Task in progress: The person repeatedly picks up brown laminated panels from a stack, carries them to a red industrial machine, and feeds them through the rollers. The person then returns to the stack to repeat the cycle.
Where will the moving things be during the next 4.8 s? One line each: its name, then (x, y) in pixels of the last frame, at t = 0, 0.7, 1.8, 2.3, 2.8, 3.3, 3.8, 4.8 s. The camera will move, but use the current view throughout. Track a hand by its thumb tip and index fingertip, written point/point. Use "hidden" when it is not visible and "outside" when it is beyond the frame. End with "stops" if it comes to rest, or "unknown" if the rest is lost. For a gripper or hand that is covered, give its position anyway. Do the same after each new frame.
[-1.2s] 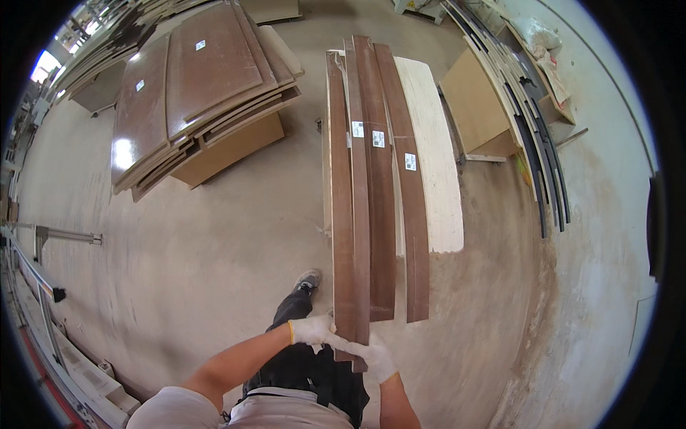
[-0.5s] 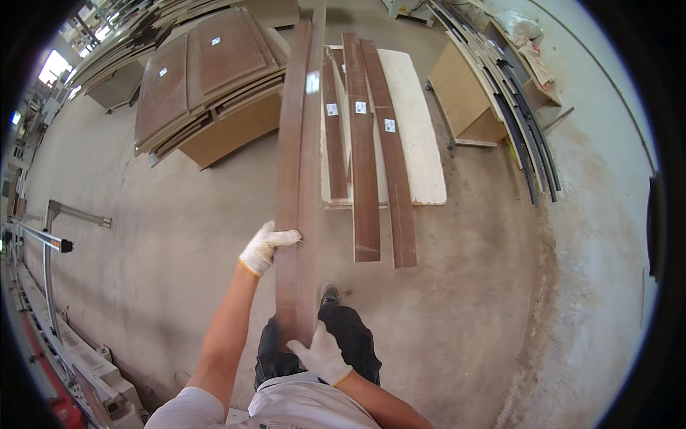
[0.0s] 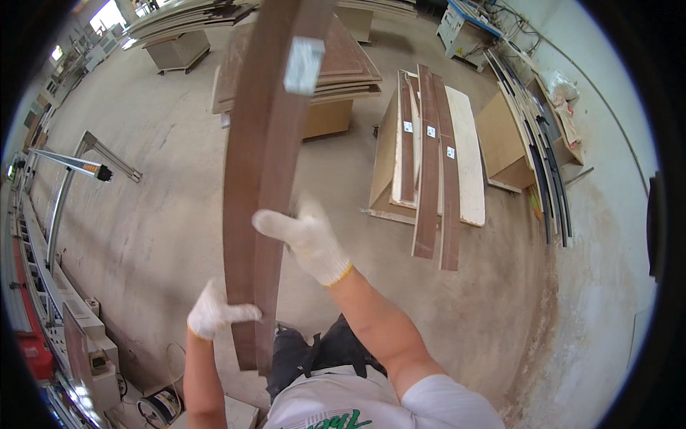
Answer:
pair of long brown laminated strips: (268, 145) (75, 294) (90, 241) (230, 170) (280, 152) (263, 149) (255, 146) (45, 289)
narrow brown laminated strip: (407, 136) (407, 136) (407, 136) (407, 136) (407, 136) (387, 121) (380, 108) (47, 221)
left hand: (260, 318)/(254, 286) (102, 369)/(82, 355) (89, 350)/(83, 341) (183, 256)/(200, 250) (209, 233)/(236, 229) (208, 232)/(231, 227) (210, 247)/(231, 244) (112, 394)/(107, 369)
right hand: (262, 224)/(261, 211) (66, 264)/(71, 261) (74, 268)/(84, 258) (196, 206)/(200, 203) (350, 155)/(368, 149) (378, 164)/(393, 159) (377, 162)/(397, 152) (67, 264)/(71, 258)

